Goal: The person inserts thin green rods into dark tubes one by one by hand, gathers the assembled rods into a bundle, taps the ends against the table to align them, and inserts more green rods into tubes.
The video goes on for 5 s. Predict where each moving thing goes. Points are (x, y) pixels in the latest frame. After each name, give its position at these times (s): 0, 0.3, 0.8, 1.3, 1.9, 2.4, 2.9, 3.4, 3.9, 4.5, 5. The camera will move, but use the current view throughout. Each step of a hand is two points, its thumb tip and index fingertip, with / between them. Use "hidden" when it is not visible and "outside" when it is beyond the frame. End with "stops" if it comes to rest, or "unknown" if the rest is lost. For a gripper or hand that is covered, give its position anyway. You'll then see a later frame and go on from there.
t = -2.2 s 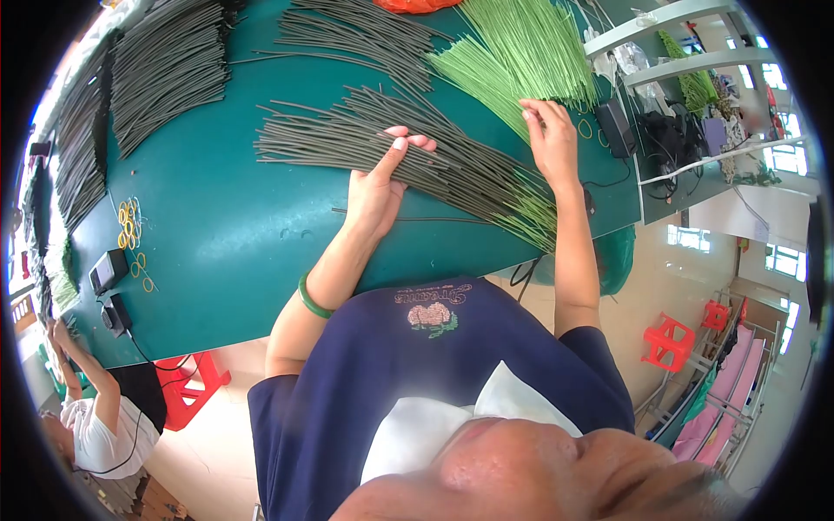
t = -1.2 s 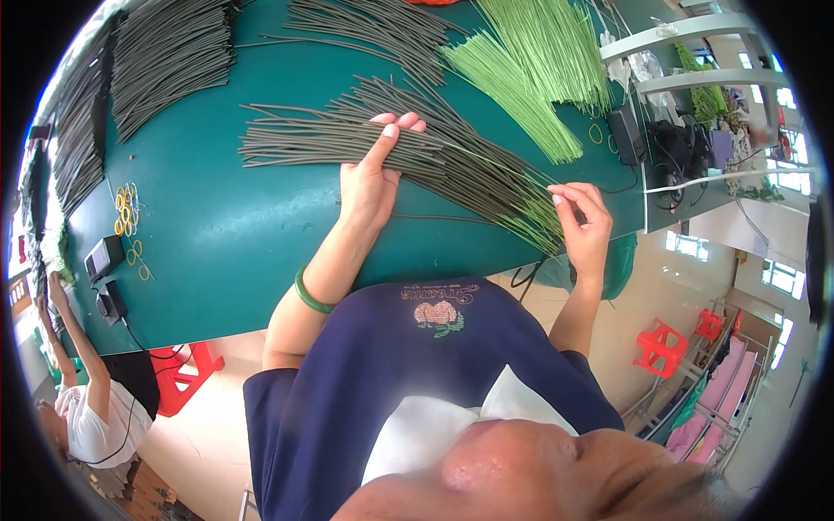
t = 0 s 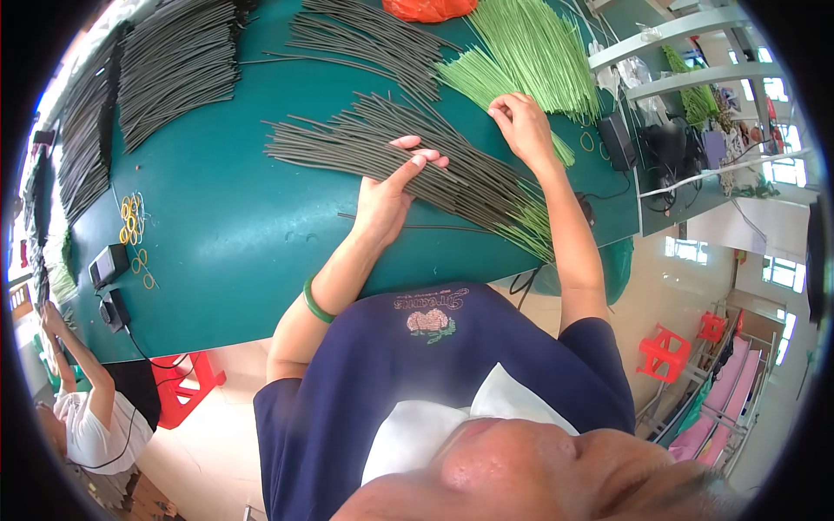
bundle of dark tubes: (365, 158) (360, 157) (351, 154) (346, 155) (357, 157) (381, 162) (370, 159) (368, 156) (351, 153) (352, 155) (357, 157)
thin green rod: hidden (490, 80) (497, 177) (492, 176) (489, 180) (524, 192) hidden hidden hidden hidden hidden
thin green rod: hidden hidden hidden hidden hidden hidden hidden (497, 100) (494, 174) (491, 176) (485, 179)
left hand: (420, 158)/(417, 142) (415, 155)/(412, 138) (398, 146)/(396, 132) (397, 145)/(394, 131) (414, 154)/(412, 139) (437, 170)/(439, 155) (422, 163)/(421, 148) (417, 156)/(416, 140) (399, 147)/(396, 130) (402, 148)/(397, 132) (413, 154)/(410, 140)
right hand: (492, 111)/(493, 107) (520, 103)/(518, 99) (539, 198)/(538, 191) (535, 195)/(533, 190) (513, 189)/(508, 182) (476, 189)/(475, 176) (511, 128)/(515, 122) (507, 116)/(509, 116) (540, 196)/(538, 190) (536, 197)/(534, 192) (524, 196)/(523, 191)

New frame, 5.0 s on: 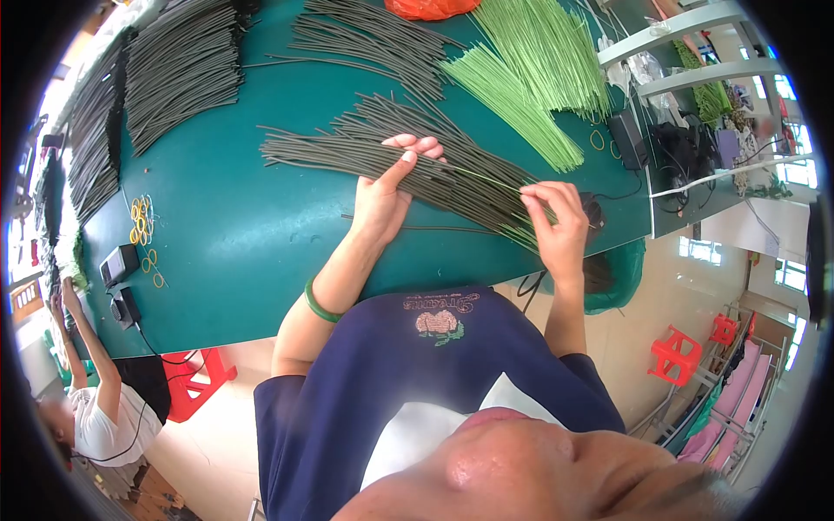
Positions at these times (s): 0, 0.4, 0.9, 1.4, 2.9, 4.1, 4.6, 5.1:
bundle of dark tubes: (358, 159) (368, 164) (375, 161) (372, 162) (375, 168) (372, 169) (366, 166) (368, 162)
thin green rod: (489, 180) (518, 172) hidden hidden hidden hidden hidden hidden
thin green rod: hidden hidden hidden (502, 98) (523, 200) (516, 201) hidden hidden
left hand: (414, 155)/(411, 141) (426, 162)/(428, 144) (427, 163)/(425, 144) (418, 158)/(422, 145) (430, 177)/(443, 167) (432, 179)/(446, 177) (426, 182)/(434, 157) (420, 181)/(428, 154)
right hand: (529, 197)/(528, 192) (517, 181)/(515, 174) (512, 112)/(514, 113) (514, 108)/(513, 111) (470, 192)/(469, 181) (515, 207)/(516, 196) (512, 124)/(518, 123) (517, 119)/(521, 119)

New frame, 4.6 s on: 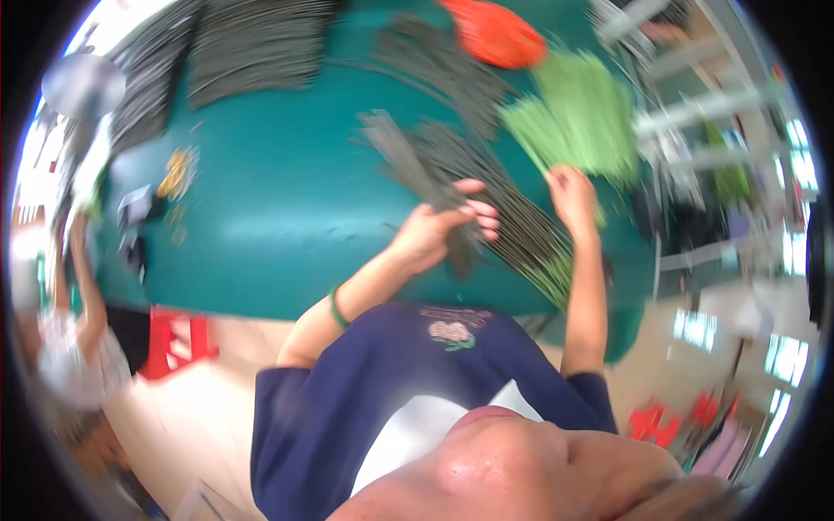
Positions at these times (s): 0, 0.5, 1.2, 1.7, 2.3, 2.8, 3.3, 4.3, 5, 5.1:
bundle of dark tubes: (420, 182) (420, 180) (417, 181) (408, 178) (407, 175) (398, 180) (431, 192) (408, 182) stops
thin green rod: hidden hidden (542, 150) (522, 231) (521, 230) (519, 229) (549, 246) hidden hidden hidden
left hand: (472, 210)/(481, 190) (464, 208)/(475, 186) (463, 199)/(469, 182) (453, 188)/(453, 173) (454, 188)/(454, 173) (452, 187)/(452, 173) (483, 220)/(490, 211) (455, 190)/(458, 177) (456, 192)/(460, 179) (462, 197)/(465, 183)
right hand: (549, 175)/(554, 176) (554, 172)/(557, 173) (574, 184)/(570, 178) (568, 261)/(565, 254) (563, 258)/(560, 250) (566, 261)/(566, 250) (512, 236)/(516, 228) (564, 241)/(561, 236) (549, 250)/(546, 245) (542, 247)/(539, 240)

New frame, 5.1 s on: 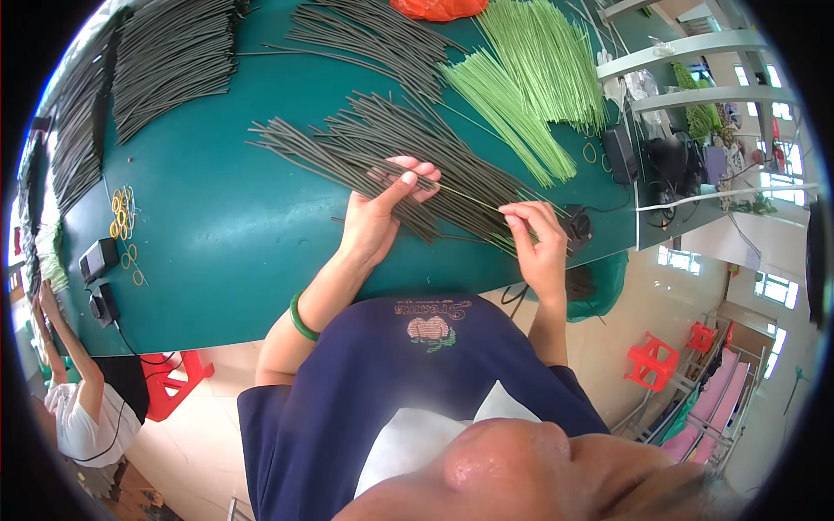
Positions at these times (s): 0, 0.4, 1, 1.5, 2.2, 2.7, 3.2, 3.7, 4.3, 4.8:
bundle of dark tubes: (352, 171) (364, 181) (361, 177) (358, 173) (362, 182) (377, 184) (375, 183) (358, 175) (350, 176) (381, 182)
thin green rod: (482, 203) (517, 207) hidden hidden hidden hidden hidden hidden hidden hidden
thin green rod: hidden hidden (487, 112) (485, 208) (485, 213) hidden hidden hidden hidden hidden
thin green rod: hidden hidden hidden hidden hidden hidden (500, 107) (487, 202) (486, 200) (518, 219)
left hand: (411, 176)/(413, 160) (429, 187)/(442, 183) (418, 181)/(422, 164) (409, 173)/(414, 155) (428, 185)/(435, 169) (431, 192)/(437, 179) (427, 189)/(435, 173) (407, 172)/(412, 157) (403, 169)/(408, 155) (441, 196)/(453, 192)
right hand: (510, 216)/(506, 209) (481, 195)/(481, 190) (510, 133)/(511, 126) (510, 221)/(510, 217) (486, 220)/(488, 199) (531, 170)/(530, 164) (527, 128)/(526, 129) (535, 221)/(532, 217) (530, 222)/(528, 215) (471, 213)/(468, 204)

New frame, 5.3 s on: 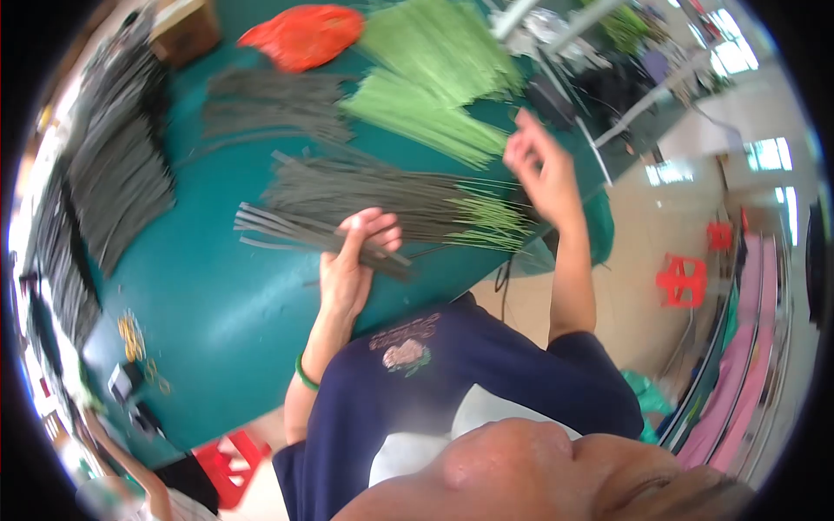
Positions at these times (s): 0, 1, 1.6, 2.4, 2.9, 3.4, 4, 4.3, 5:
bundle of dark tubes: (323, 237) (323, 227) (291, 241) (291, 241) (315, 236) (324, 233) (295, 233) stops
thin green rod: hidden (417, 116) (428, 217) (424, 218) (459, 215) hidden hidden hidden hidden
thin green rod: hidden hidden hidden hidden hidden hidden (423, 191) (427, 210) (423, 211)
left hand: (356, 220)/(374, 210) (359, 224)/(361, 204) (317, 217)/(315, 196) (314, 217)/(311, 197) (360, 221)/(367, 195) (362, 225)/(364, 203) (323, 215)/(326, 196) (318, 215)/(320, 194) (318, 216)/(318, 195)
right hand: (510, 152)/(518, 118) (433, 125)/(436, 123) (484, 215)/(479, 213) (481, 217)/(475, 215) (424, 220)/(421, 212) (436, 132)/(439, 131) (485, 191)/(482, 187) (487, 211)/(485, 208) (485, 211)/(482, 206)

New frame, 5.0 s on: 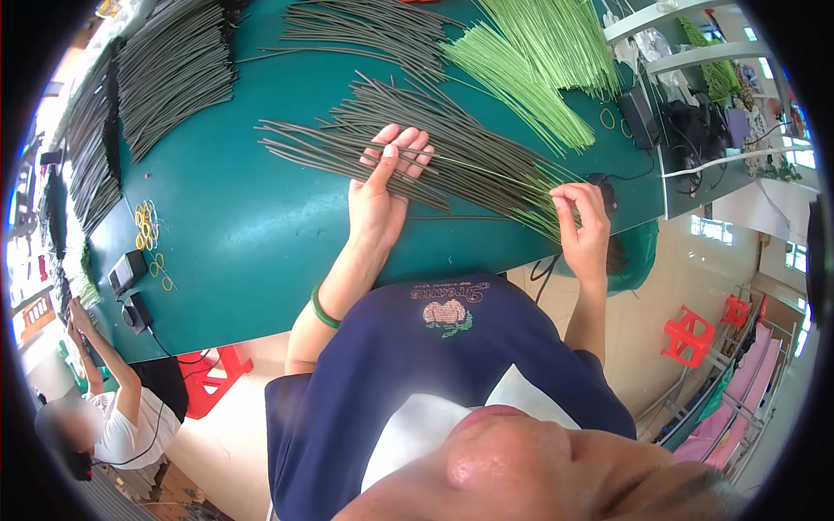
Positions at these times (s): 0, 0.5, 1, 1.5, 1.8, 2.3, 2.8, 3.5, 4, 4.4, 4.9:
bundle of dark tubes: (354, 158) (388, 170) (378, 165) (359, 164) (357, 163) (360, 167) (377, 171) (363, 162) (354, 162) (353, 161) (377, 156)
thin green rod: (498, 176) (533, 192) hidden hidden hidden hidden hidden hidden hidden hidden hidden
thin green rod: hidden hidden hidden (491, 166) (489, 173) (485, 172) (537, 174) hidden hidden hidden hidden
thin green rod: hidden hidden hidden hidden hidden hidden hidden (512, 95) (508, 168) (505, 170) (532, 190)
left hand: (390, 146)/(395, 125) (435, 165)/(448, 149) (421, 159)/(429, 147) (401, 149)/(404, 135) (400, 148)/(403, 133) (409, 151)/(412, 135) (418, 154)/(444, 150) (406, 153)/(413, 136) (396, 149)/(400, 127) (396, 148)/(400, 126) (434, 163)/(444, 141)
right hand: (558, 198)/(557, 193) (493, 188)/(493, 178) (511, 102)/(512, 97) (539, 181)/(539, 177) (533, 191)/(535, 188) (526, 187)/(526, 182) (534, 177)/(533, 169) (561, 136)/(559, 133) (560, 190)/(558, 185) (555, 188)/(553, 182) (485, 188)/(483, 178)

